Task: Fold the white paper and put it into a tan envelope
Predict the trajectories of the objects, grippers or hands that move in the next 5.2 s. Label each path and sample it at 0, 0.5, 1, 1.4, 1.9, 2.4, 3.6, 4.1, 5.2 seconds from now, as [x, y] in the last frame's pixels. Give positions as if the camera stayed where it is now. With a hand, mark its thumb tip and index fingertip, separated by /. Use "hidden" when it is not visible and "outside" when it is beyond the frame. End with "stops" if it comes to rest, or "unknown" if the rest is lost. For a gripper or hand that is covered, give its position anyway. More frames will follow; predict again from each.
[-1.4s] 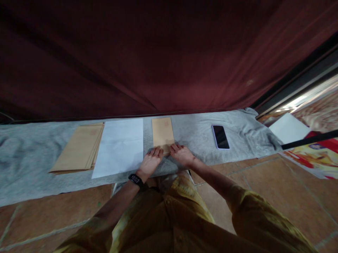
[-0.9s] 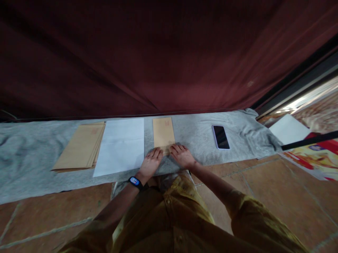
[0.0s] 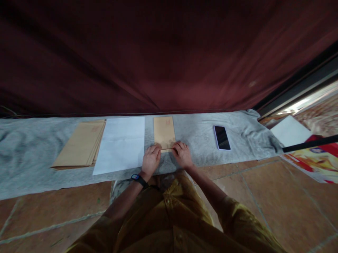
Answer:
left hand: [160, 151]/[162, 150] [168, 161]/[171, 153] [165, 163]/[168, 152] [162, 162]/[162, 152] [162, 162]/[160, 151] [161, 162]/[160, 152] [165, 162]/[165, 151] stops
right hand: [173, 149]/[172, 149] [172, 150]/[171, 148] [165, 162]/[164, 151] [170, 161]/[169, 151] [174, 159]/[174, 149] [167, 161]/[166, 151] [168, 161]/[167, 151] [175, 158]/[174, 149] unknown

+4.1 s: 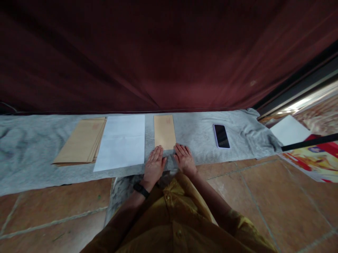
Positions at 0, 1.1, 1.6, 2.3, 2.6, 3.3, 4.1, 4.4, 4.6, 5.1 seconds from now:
tan envelope: [165, 131] hidden [189, 126] [199, 128] [196, 131] [196, 130] [198, 128] [198, 132] stops
left hand: [166, 159]/[163, 149] [165, 159]/[163, 148] [166, 154]/[165, 145] [170, 159]/[174, 155] [176, 153]/[177, 150] [193, 145]/[193, 144] [194, 143]/[193, 141] [193, 144]/[192, 141] [192, 144]/[191, 139] [185, 150]/[188, 145]

